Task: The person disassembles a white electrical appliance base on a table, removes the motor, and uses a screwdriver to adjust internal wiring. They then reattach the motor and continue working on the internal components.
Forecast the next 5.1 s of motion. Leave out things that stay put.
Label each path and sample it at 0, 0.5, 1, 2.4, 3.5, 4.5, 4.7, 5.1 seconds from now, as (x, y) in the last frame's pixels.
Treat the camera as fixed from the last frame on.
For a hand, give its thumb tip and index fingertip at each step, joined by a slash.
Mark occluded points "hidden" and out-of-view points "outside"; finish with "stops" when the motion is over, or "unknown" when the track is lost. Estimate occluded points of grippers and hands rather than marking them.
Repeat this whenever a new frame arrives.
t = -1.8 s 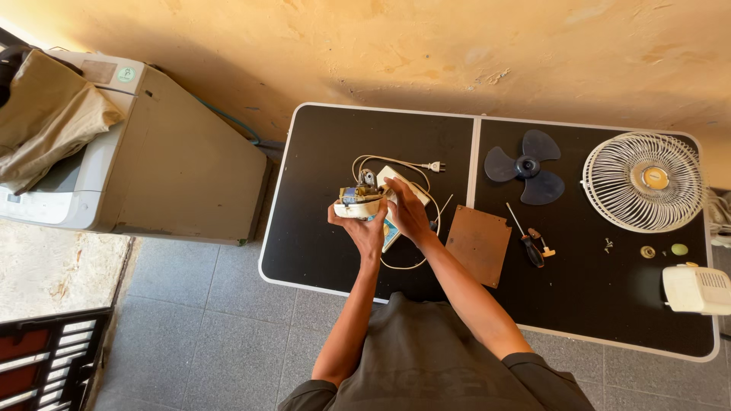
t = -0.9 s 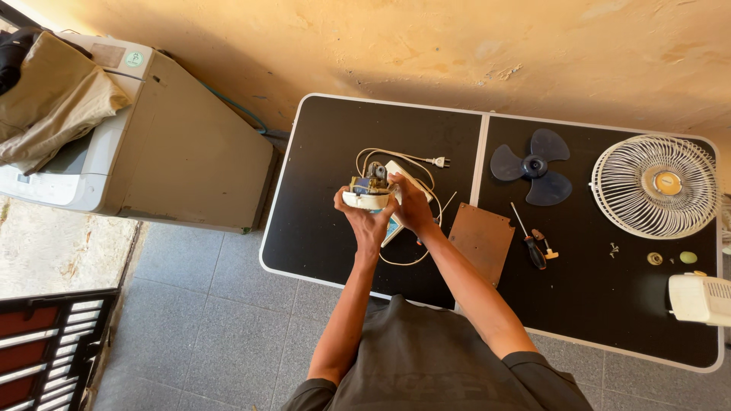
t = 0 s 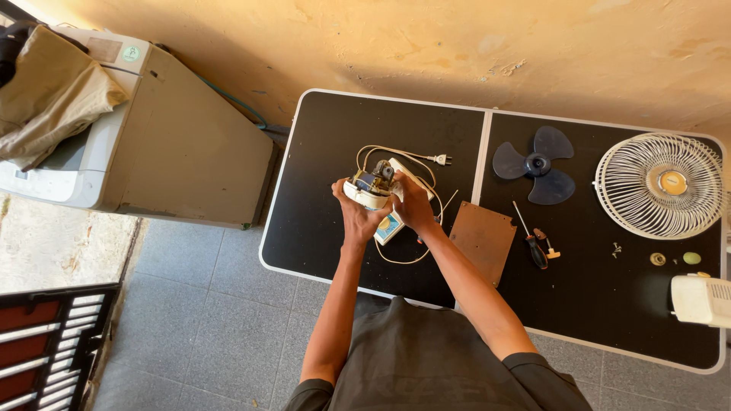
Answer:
fan motor with white front housing: (370, 188) (374, 185) (372, 187) (374, 183) (389, 165) (363, 195) (363, 195) (383, 176)
left hand: (393, 200)/(348, 182) (397, 202)/(354, 171) (392, 205)/(349, 175) (390, 203)/(352, 172) (408, 184)/(386, 144) (383, 204)/(343, 179) (384, 203)/(344, 180) (398, 192)/(366, 157)
right hand: (394, 193)/(395, 175) (394, 193)/(396, 173) (393, 193)/(396, 173) (394, 193)/(397, 172) (405, 214)/(413, 176) stops

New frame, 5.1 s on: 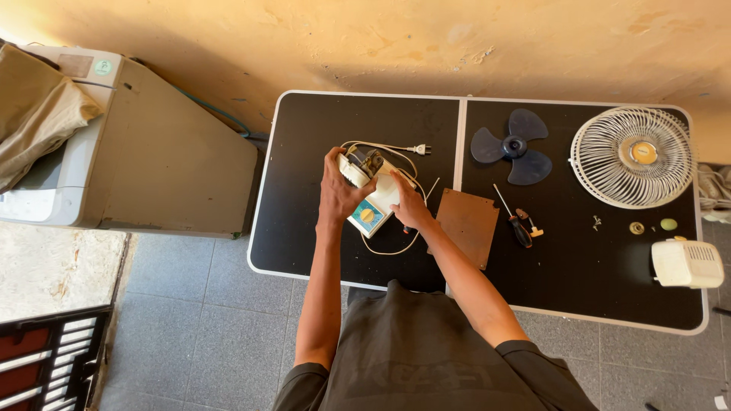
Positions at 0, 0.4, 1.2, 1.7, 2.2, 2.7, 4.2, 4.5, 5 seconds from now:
small yellow wing bolt: (537, 232) (537, 232) (538, 228) (492, 217) (441, 204) (386, 190) (380, 182) (382, 183) hidden
left hand: (376, 181)/(341, 149) (376, 196)/(342, 128) (356, 183)/(352, 154) (353, 184)/(351, 157) stops
right hand: (391, 207)/(394, 169) (395, 206)/(393, 169) (535, 226)/(541, 222) (534, 225)/(542, 223) (442, 193)/(443, 189) (382, 192)/(387, 182) (380, 178)/(384, 186) (388, 174)/(379, 192) (379, 184)/(383, 186)

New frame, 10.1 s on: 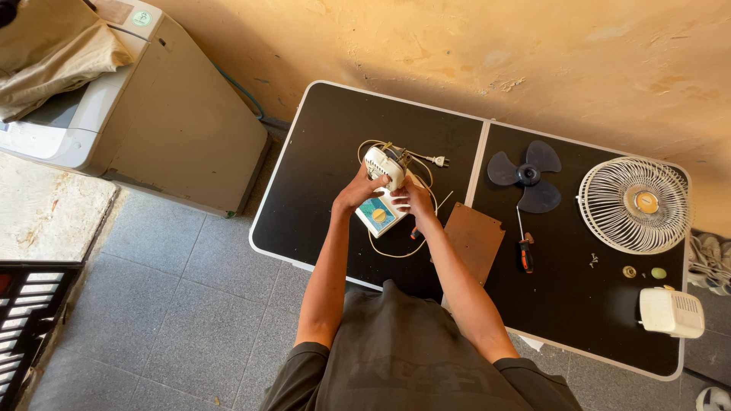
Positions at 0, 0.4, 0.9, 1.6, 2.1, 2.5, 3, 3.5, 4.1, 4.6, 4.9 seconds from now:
brown rectangular cover plate: (472, 243) (472, 243) (466, 239) (460, 231) (439, 247) (433, 246) (465, 250) stops
right hand: (408, 176)/(396, 190) (421, 196)/(431, 190) (467, 238)/(506, 241) (483, 223)/(479, 218) (452, 228)/(440, 223) (450, 227)/(451, 224) (482, 243)/(503, 245) (416, 184)/(394, 197) (409, 185)/(410, 183) (413, 187)/(414, 183) (413, 194)/(410, 195)

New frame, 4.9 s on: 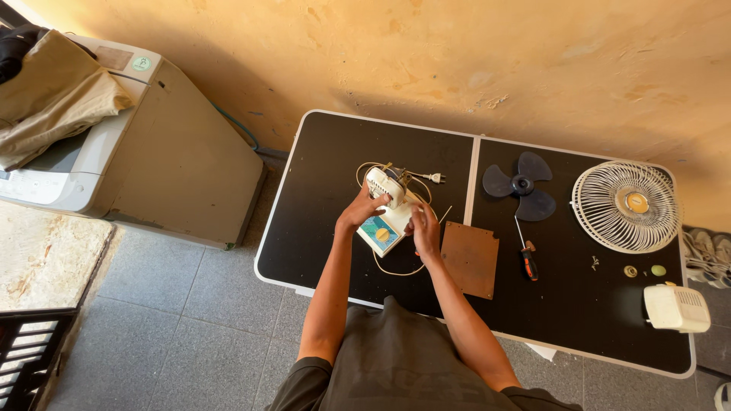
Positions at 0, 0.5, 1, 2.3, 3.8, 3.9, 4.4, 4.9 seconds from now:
right hand: (414, 210)/(411, 211) (423, 203)/(411, 198) (419, 204)/(409, 232) (401, 219)/(400, 234) (431, 201)/(420, 224) (431, 203)/(421, 205) (442, 205)/(422, 213) (433, 206)/(413, 204)

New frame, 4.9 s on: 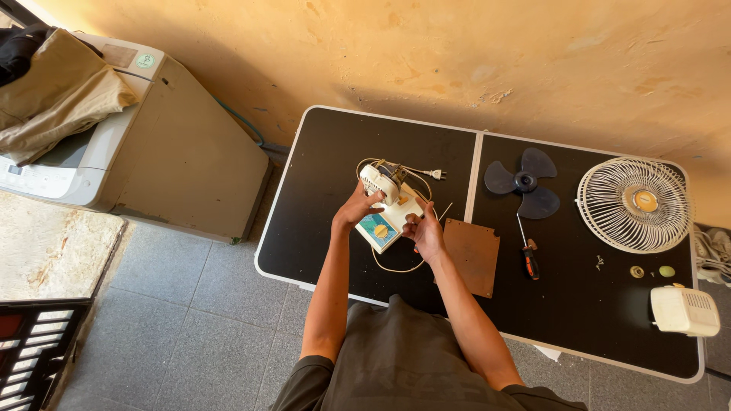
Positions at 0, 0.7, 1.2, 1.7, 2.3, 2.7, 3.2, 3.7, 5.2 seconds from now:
fan motor with white front housing: (383, 182) (383, 182) (381, 182) (378, 182) (376, 184) (368, 198) (365, 198) (337, 202) (331, 215)
white fan base with blue control panel: (389, 218) (389, 218) (389, 218) (389, 218) (389, 218) (389, 218) (391, 209) (385, 202) (378, 207)
small yellow wing bolt: (403, 199) (404, 196) (404, 199) (441, 221) (482, 245) (508, 260) stops
left hand: (384, 196)/(368, 170) (383, 197)/(371, 172) (383, 196)/(369, 171) (381, 196)/(364, 171) (373, 198)/(371, 178) (362, 217)/(373, 187) (362, 201)/(361, 184) (319, 200)/(334, 189) (313, 209)/(337, 209)
right hand: (432, 203)/(412, 201) (404, 207)/(401, 205) (398, 201)/(404, 197) (442, 225)/(446, 220) (494, 253)/(504, 250) (418, 227)/(429, 217) (393, 216)/(405, 218) (396, 210)/(419, 216) (390, 205)/(426, 198)

